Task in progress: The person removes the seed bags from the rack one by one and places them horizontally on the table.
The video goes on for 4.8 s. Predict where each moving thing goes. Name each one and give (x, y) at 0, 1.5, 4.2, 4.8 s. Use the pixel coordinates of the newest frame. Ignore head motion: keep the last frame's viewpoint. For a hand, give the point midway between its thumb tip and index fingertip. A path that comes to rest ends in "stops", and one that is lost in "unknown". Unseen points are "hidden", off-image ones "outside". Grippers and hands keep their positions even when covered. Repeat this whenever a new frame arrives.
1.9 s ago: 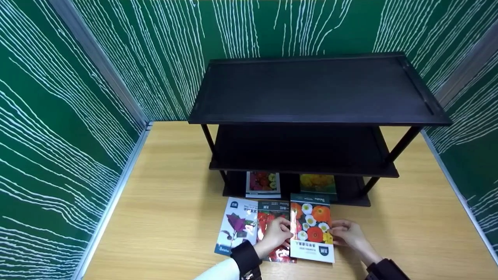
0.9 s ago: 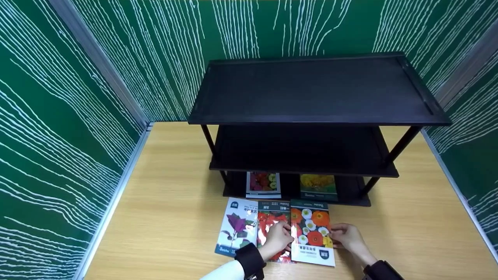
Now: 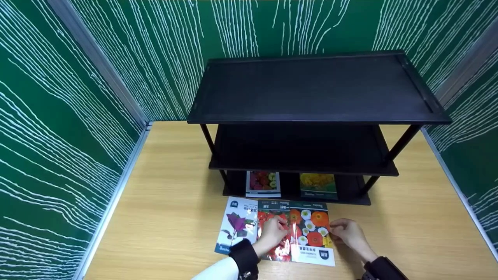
white seed bag with pink, red and yellow flowers: (263, 179) (263, 179) (269, 180) (275, 180)
left hand: (297, 226) (264, 180) unknown
right hand: (342, 227) (302, 185) (296, 181) (302, 181)

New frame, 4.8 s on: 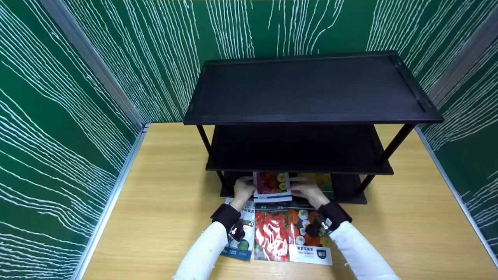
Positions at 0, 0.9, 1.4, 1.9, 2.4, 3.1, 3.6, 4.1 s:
white seed bag with pink, red and yellow flowers: (272, 180) (283, 183) (293, 185) (304, 190) (319, 200) (331, 213) (330, 222) (329, 228)
left hand: (264, 181) (276, 182) (284, 187) (295, 192) (308, 199) (319, 213) (319, 222) (318, 229)
right hand: (299, 181) (314, 186) (325, 190) (336, 197) (348, 208) (360, 224) (360, 234) (359, 240)

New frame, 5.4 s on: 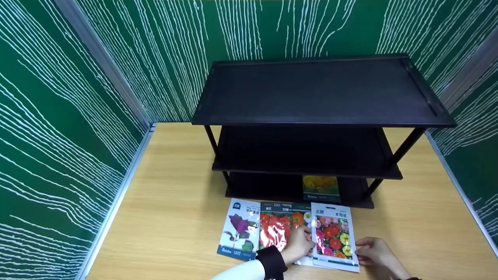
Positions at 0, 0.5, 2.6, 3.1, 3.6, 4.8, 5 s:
right hand: (367, 249) (367, 238) (353, 184) (350, 184) (350, 186) (354, 188) (357, 191)

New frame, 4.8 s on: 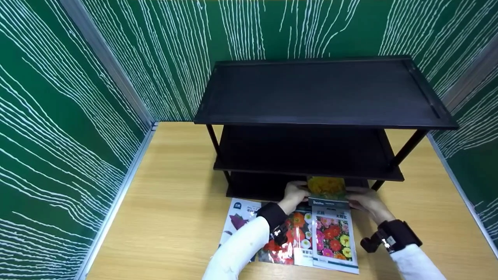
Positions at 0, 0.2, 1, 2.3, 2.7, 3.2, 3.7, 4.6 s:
seed bag with yellow marigold: (327, 184) (328, 186) (335, 193) (345, 218) (347, 225) (348, 231) (350, 235) (350, 239)
right hand: (355, 190) (358, 193) (365, 203) (376, 233) (377, 239) (379, 245) (382, 249) (383, 251)

